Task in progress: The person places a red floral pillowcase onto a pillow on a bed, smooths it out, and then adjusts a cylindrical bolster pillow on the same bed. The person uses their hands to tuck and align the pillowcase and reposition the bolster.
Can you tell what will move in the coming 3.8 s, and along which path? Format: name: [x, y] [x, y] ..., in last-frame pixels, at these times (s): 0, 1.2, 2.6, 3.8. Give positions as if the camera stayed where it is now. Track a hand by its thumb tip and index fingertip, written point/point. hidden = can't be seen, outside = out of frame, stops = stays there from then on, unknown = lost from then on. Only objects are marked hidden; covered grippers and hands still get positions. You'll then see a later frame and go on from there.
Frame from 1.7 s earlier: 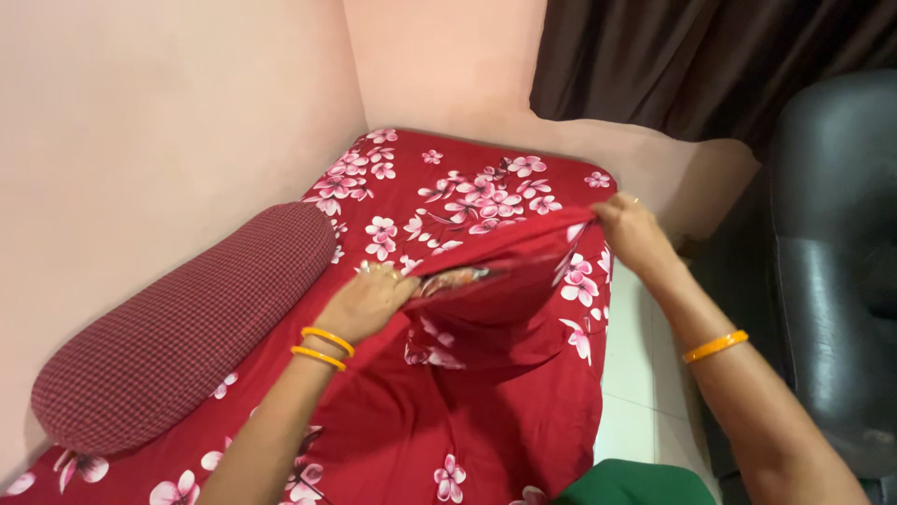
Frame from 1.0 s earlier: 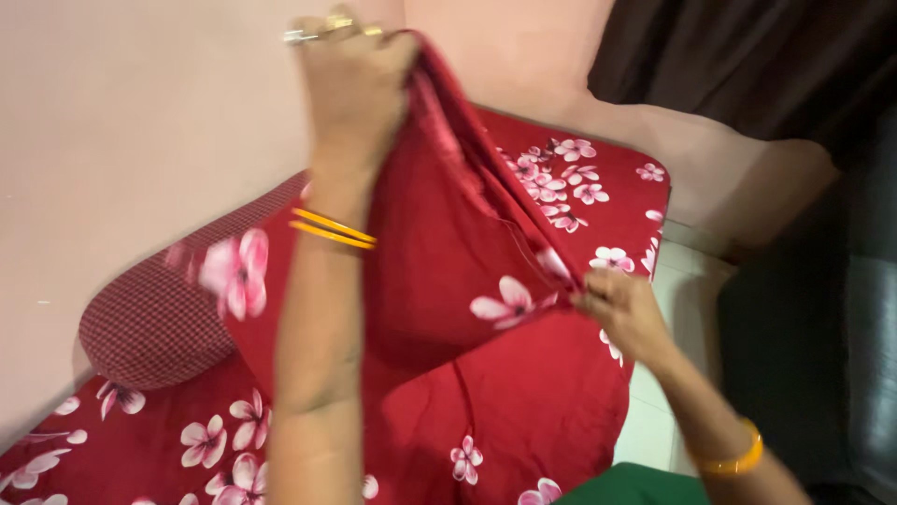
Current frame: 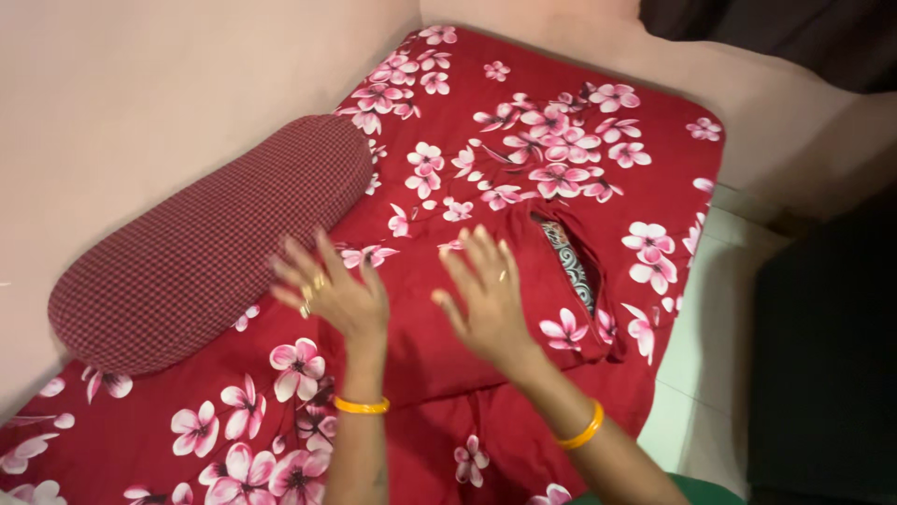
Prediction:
pillow in red floral pillowcase: [442, 317] [442, 317] [476, 349] [486, 361]
left hand: [365, 252]/[316, 231] [428, 306]/[400, 279] [313, 282]/[306, 277] [418, 385]/[383, 351]
right hand: [442, 298]/[451, 258] [533, 290]/[561, 267] [638, 229]/[632, 227] [489, 365]/[503, 329]

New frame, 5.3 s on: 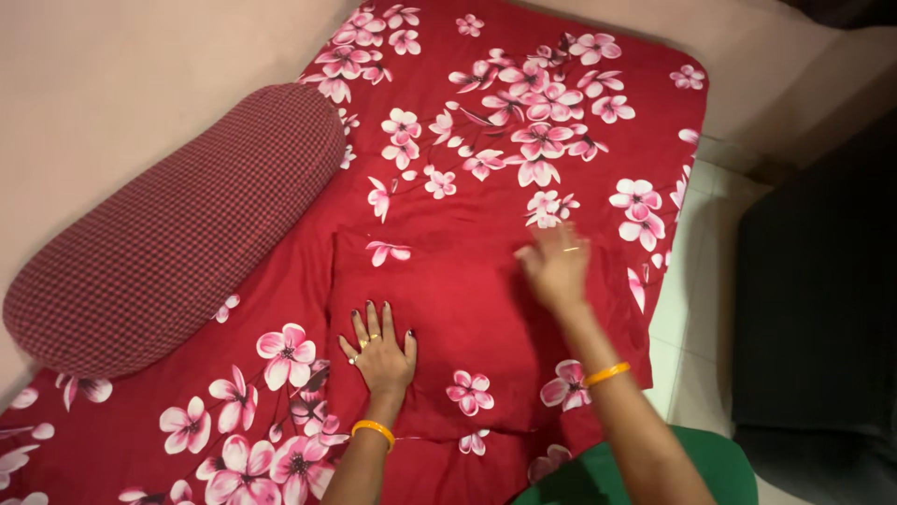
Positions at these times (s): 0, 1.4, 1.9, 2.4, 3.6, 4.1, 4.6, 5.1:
left hand: [410, 332]/[384, 302] [368, 254]/[337, 240] [338, 302]/[306, 295] [409, 343]/[388, 311] [379, 321]/[380, 284] [459, 340]/[442, 297] [465, 353]/[450, 316] [458, 315]/[444, 280]
right hand: [522, 257]/[534, 236] [455, 322]/[461, 291] [457, 321]/[462, 289] [513, 327]/[529, 292] [545, 302]/[531, 268] [488, 322]/[495, 284] [483, 342]/[493, 303] [478, 309]/[487, 273]

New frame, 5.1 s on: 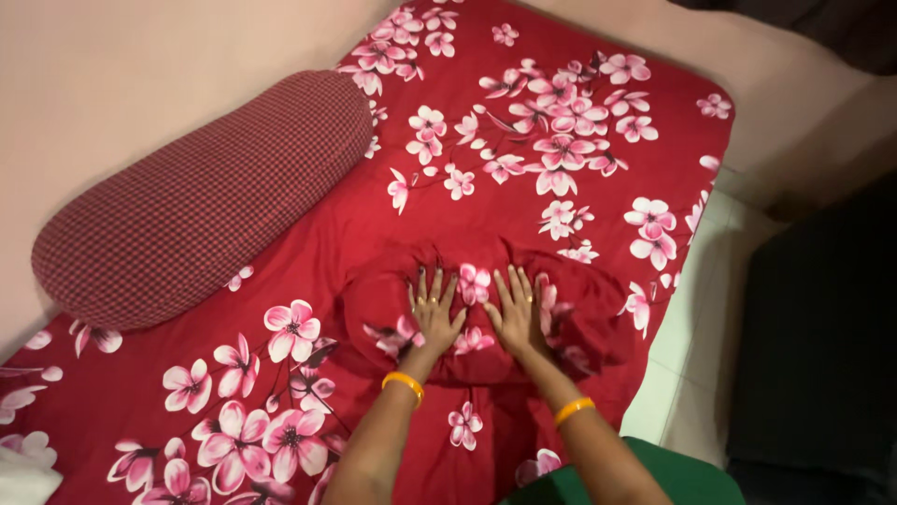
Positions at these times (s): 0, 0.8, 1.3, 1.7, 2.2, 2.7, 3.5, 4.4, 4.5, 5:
pillow in red floral pillowcase: [481, 311] [476, 302] [475, 301] [472, 316] [485, 292] [618, 154] [597, 195] [599, 205] stops
left hand: [465, 309]/[455, 273] [421, 282]/[397, 246] [415, 275]/[393, 242] [408, 320]/[383, 281] [394, 264]/[376, 238] [509, 197]/[511, 160] [511, 337]/[482, 284] [501, 334]/[482, 285] [479, 328]/[480, 287] [273, 284]/[224, 252]
right hand: [485, 304]/[498, 270] [431, 302]/[443, 261] [429, 306]/[442, 265] [485, 338]/[496, 286] [567, 269]/[579, 242] [733, 204]/[753, 185] [565, 178]/[591, 139] [489, 303]/[503, 256] [462, 328]/[470, 284] [418, 411]/[403, 348]

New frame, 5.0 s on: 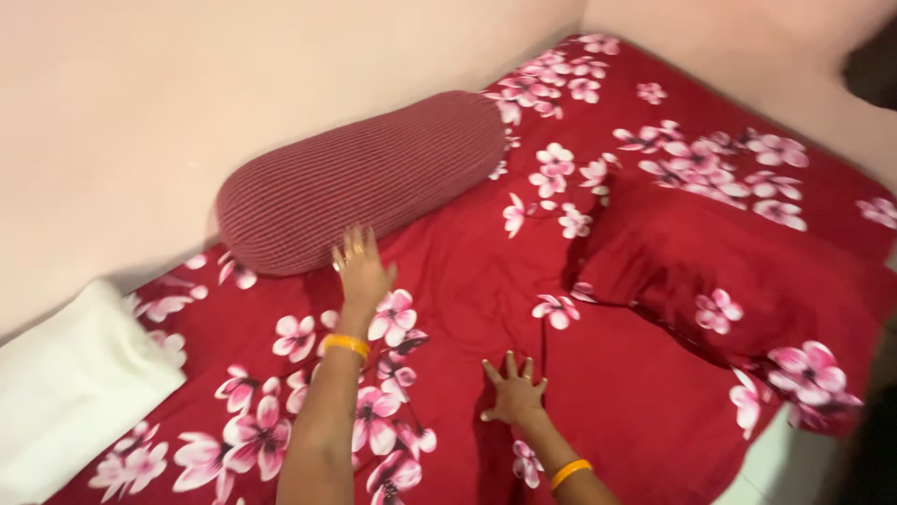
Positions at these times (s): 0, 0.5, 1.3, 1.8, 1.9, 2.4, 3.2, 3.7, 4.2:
red checkered bolster pillow: [364, 180] [362, 173] [366, 182] [383, 199] [391, 210] [450, 299] [441, 301] [483, 369] [480, 372]
left hand: [394, 266]/[367, 227] [333, 225]/[289, 178] [323, 203]/[273, 173] [364, 283]/[324, 248] [383, 323]/[349, 290] [425, 291]/[395, 266] [416, 274]/[385, 274] [472, 434]/[455, 438] [322, 460]/[288, 438]
right hand: [485, 423]/[486, 359] [483, 421]/[481, 353] [487, 423]/[481, 350] [487, 426]/[481, 353] [489, 420]/[483, 359] [530, 375]/[545, 338] [515, 355]/[536, 335] [660, 277]/[689, 260] [643, 259]/[684, 237]

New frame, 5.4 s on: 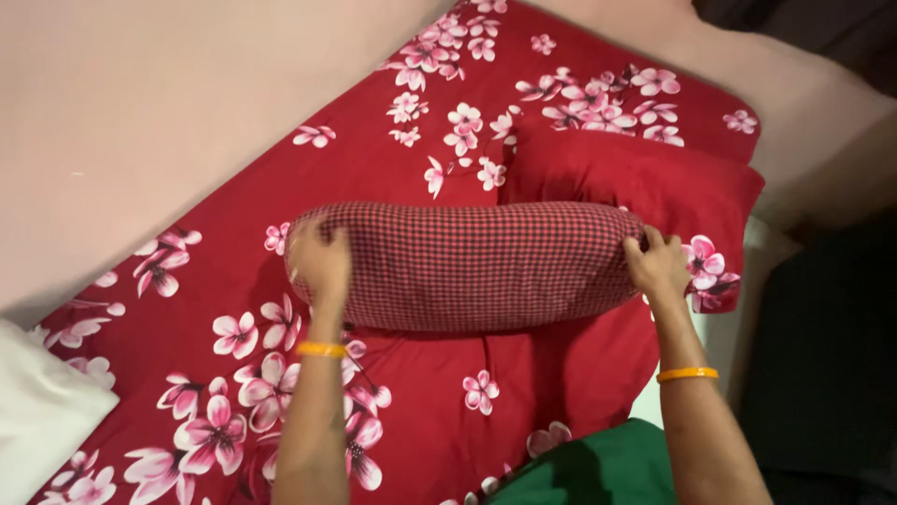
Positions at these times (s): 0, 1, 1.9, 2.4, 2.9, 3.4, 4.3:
red checkered bolster pillow: [474, 267] [474, 305] [467, 321] [464, 317] [464, 313] [465, 313] [477, 318]
left hand: [340, 227]/[322, 216] [480, 298]/[470, 265] [517, 299]/[493, 260] [548, 294]/[542, 259] [543, 285]/[539, 255] [542, 284]/[538, 255] [492, 282]/[454, 245]
right hand: [629, 239]/[649, 226] [480, 266]/[501, 235] [572, 256]/[588, 240] [640, 216]/[612, 243] [644, 263]/[626, 292] [570, 260]/[570, 259] [555, 277]/[571, 254]

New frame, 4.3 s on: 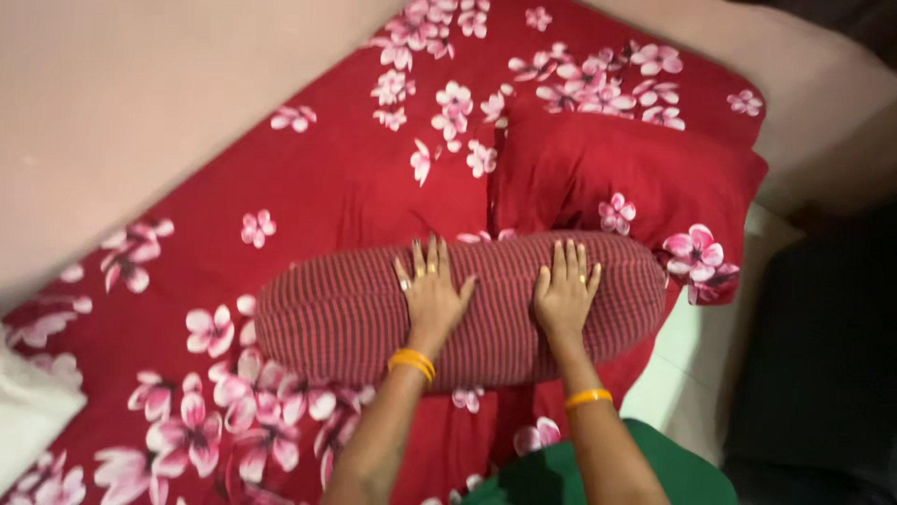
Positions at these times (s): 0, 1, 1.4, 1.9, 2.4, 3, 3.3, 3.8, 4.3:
red checkered bolster pillow: [462, 311] [476, 318] [475, 318] [469, 315] [466, 312] [461, 309] [457, 269] [461, 275] [460, 331]
left hand: [478, 274]/[438, 235] [325, 291]/[248, 259] [327, 282]/[278, 250] [344, 283]/[308, 261] [495, 289]/[470, 247] [497, 280]/[476, 243] [482, 210]/[466, 200] [486, 226]/[465, 214] [400, 297]/[362, 291]
right hand: [545, 269]/[562, 244] [548, 274]/[561, 250] [548, 273]/[561, 248] [551, 273]/[563, 249] [546, 268]/[561, 244] [508, 313]/[531, 279] [497, 238]/[512, 208] [500, 256]/[514, 229] [590, 306]/[634, 276]

